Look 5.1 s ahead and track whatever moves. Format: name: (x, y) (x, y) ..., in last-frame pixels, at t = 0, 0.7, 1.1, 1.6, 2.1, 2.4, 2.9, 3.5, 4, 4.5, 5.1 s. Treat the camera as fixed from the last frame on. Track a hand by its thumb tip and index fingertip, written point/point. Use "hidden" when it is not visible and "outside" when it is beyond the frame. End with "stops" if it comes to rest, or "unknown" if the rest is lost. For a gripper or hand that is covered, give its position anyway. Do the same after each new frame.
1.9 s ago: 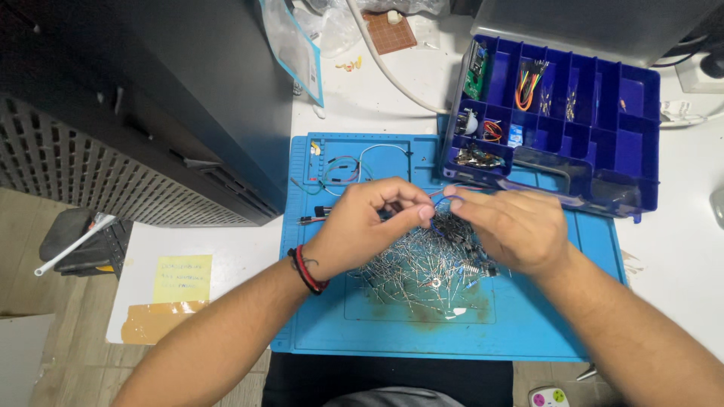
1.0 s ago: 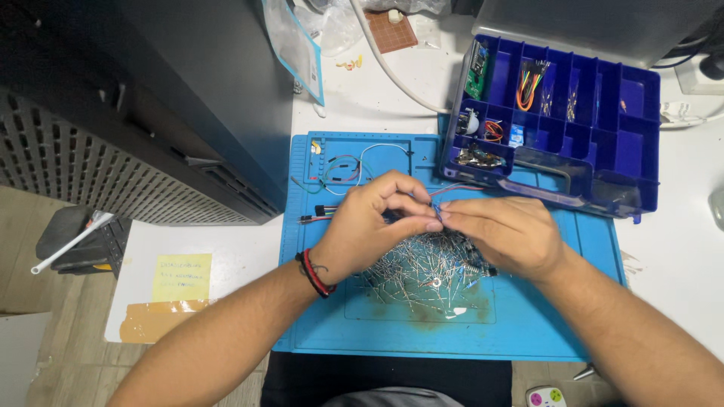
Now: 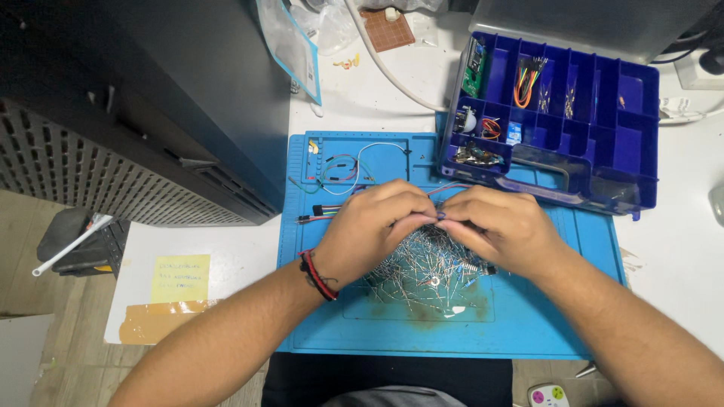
blue jumper wire: (440, 214) (441, 215) (447, 216) (443, 214) (448, 206) (511, 130) (491, 124) hidden hidden hidden hidden
left hand: (430, 217)/(438, 214) (433, 219)/(436, 219) (437, 220)/(447, 214) (438, 223)/(445, 212) (433, 215)/(445, 190) (429, 209)/(438, 190) (377, 170)/(380, 142) (384, 200)/(348, 198) (353, 196)/(345, 197) (345, 198)/(344, 208) (355, 202)/(346, 198)
right hand: (442, 217)/(439, 222) (446, 223)/(442, 205) (458, 210)/(463, 209) (448, 216)/(456, 215) (457, 202)/(461, 204) (525, 124)/(534, 134) (506, 121)/(506, 119) (492, 137)/(501, 110) (471, 177)/(472, 170) (466, 185)/(468, 179) (466, 188)/(466, 184)

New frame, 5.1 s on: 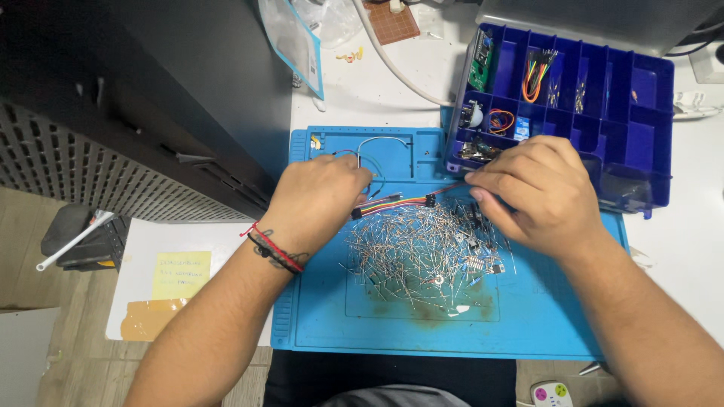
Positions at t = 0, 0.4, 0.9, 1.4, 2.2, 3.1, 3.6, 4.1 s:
purple jumper wire: hidden (368, 180) (437, 207) (458, 185) (496, 116) stops
left hand: (358, 198)/(349, 194) (350, 190)/(348, 197) (429, 214)/(434, 212) (436, 210)/(447, 186) (381, 213)/(359, 200) (308, 211)/(322, 215) (320, 203)/(333, 204) (416, 242)/(430, 228)
right hand: (472, 185)/(472, 180) (471, 187)/(470, 183) (447, 212)/(441, 201) (471, 178)/(476, 181) (503, 128)/(498, 121) (482, 153)/(490, 129) (470, 193)/(470, 177) (502, 190)/(498, 187)

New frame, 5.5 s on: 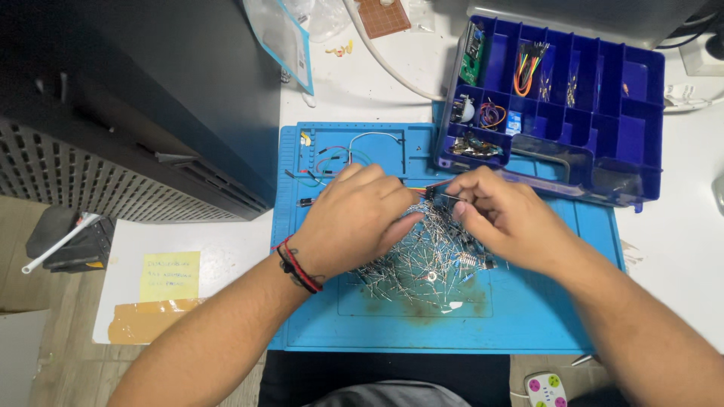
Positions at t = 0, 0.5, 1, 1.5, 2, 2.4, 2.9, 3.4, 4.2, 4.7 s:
small black component with metal legs: (443, 194) (479, 172) (490, 168) (502, 160) (500, 166) (491, 164) (494, 163) (450, 205) (485, 175) (517, 151)
left hand: (418, 217)/(411, 204) (396, 189)/(402, 164) (371, 212)/(381, 196) (366, 215)/(376, 222) (364, 212)/(369, 220) (379, 214)/(381, 210) (391, 215)/(392, 215) (400, 208)/(403, 206) (398, 198)/(408, 199) (401, 201)/(406, 204)
right hand: (460, 208)/(452, 194) (493, 175)/(487, 167) (508, 164)/(492, 163) (521, 155)/(502, 154) (520, 162)/(498, 159) (505, 169)/(520, 110) (507, 167)/(502, 124) (460, 205)/(437, 192) (498, 173)/(480, 164) (530, 157)/(584, 88)

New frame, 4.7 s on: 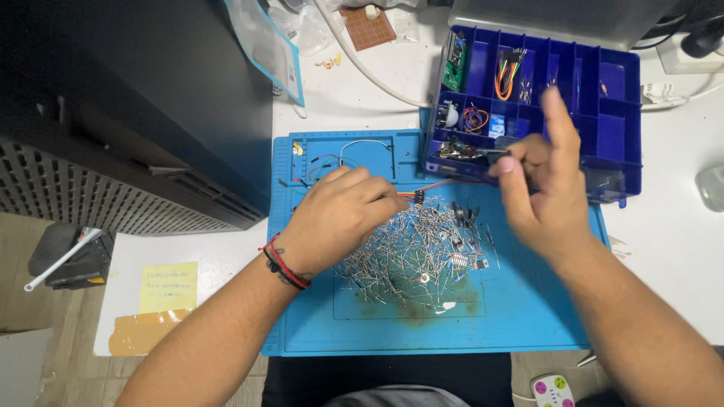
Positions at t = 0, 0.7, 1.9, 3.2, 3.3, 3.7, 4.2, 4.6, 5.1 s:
small black component with metal legs: (498, 153) (489, 163) (521, 124) stops
left hand: (391, 205)/(396, 208) (387, 204)/(401, 207) (417, 224)/(430, 184) (392, 203)/(402, 193) (393, 202)/(403, 194) (399, 202)/(406, 196) (401, 207)/(409, 196) stops
right hand: (512, 158)/(558, 91) (510, 163)/(486, 157) (428, 220)/(422, 220) (451, 209)/(448, 211) (453, 209)/(450, 211) (446, 208)/(428, 201) (441, 210)/(433, 210) (443, 209)/(430, 200) (461, 204)/(450, 193)

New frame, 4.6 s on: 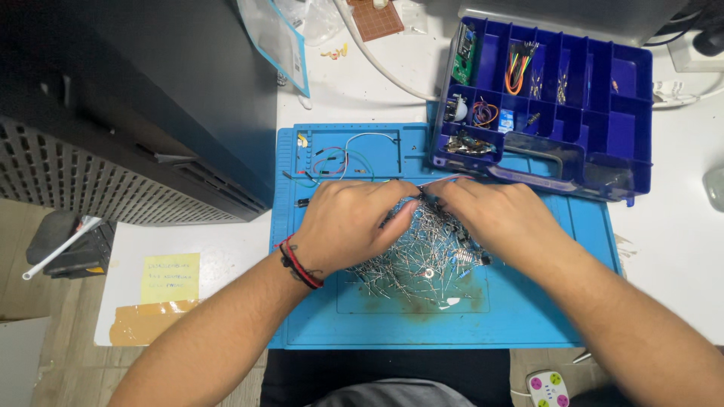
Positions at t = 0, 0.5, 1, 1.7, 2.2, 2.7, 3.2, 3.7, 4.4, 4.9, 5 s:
left hand: (411, 201)/(416, 192) (411, 205)/(417, 195) (410, 209)/(412, 201) (412, 210)/(413, 202) (410, 210)/(414, 200) (413, 204)/(419, 182) (426, 250)/(365, 249) (463, 359)/(507, 330) (467, 360)/(490, 288) (497, 336)/(496, 236) (472, 304)/(506, 333)
right hand: (450, 204)/(436, 195) (468, 199)/(457, 188) (534, 163)/(519, 151) (605, 111)/(598, 78) (564, 150)/(554, 71) (510, 160)/(558, 197) (447, 223)/(449, 180) (451, 320)/(390, 285) (484, 392)/(413, 350) (475, 309)/(474, 213) (489, 312)/(479, 178)

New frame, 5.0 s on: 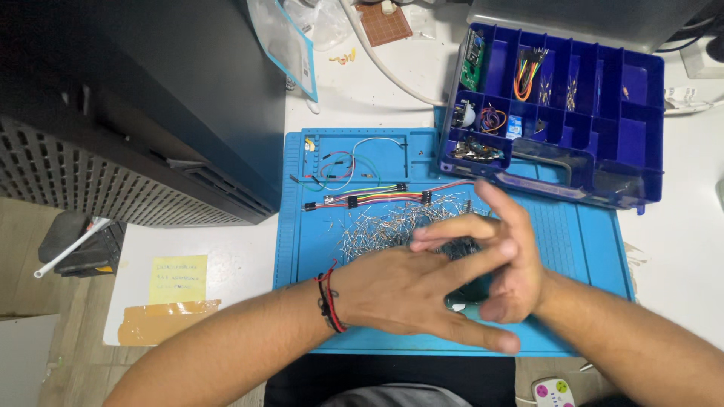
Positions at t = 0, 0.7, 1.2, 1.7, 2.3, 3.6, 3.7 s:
left hand: (478, 311)/(513, 342) (476, 369)/(522, 333) (507, 362)/(548, 375) (483, 337)/(526, 362) (403, 211)/(406, 197) (419, 261)/(448, 234) (422, 266)/(437, 244)
right hand: (495, 321)/(486, 185) (461, 335)/(408, 286) (489, 337)/(401, 265) (446, 318)/(399, 285) (460, 209)/(445, 202) (501, 192)/(487, 178) (500, 191)/(486, 179)

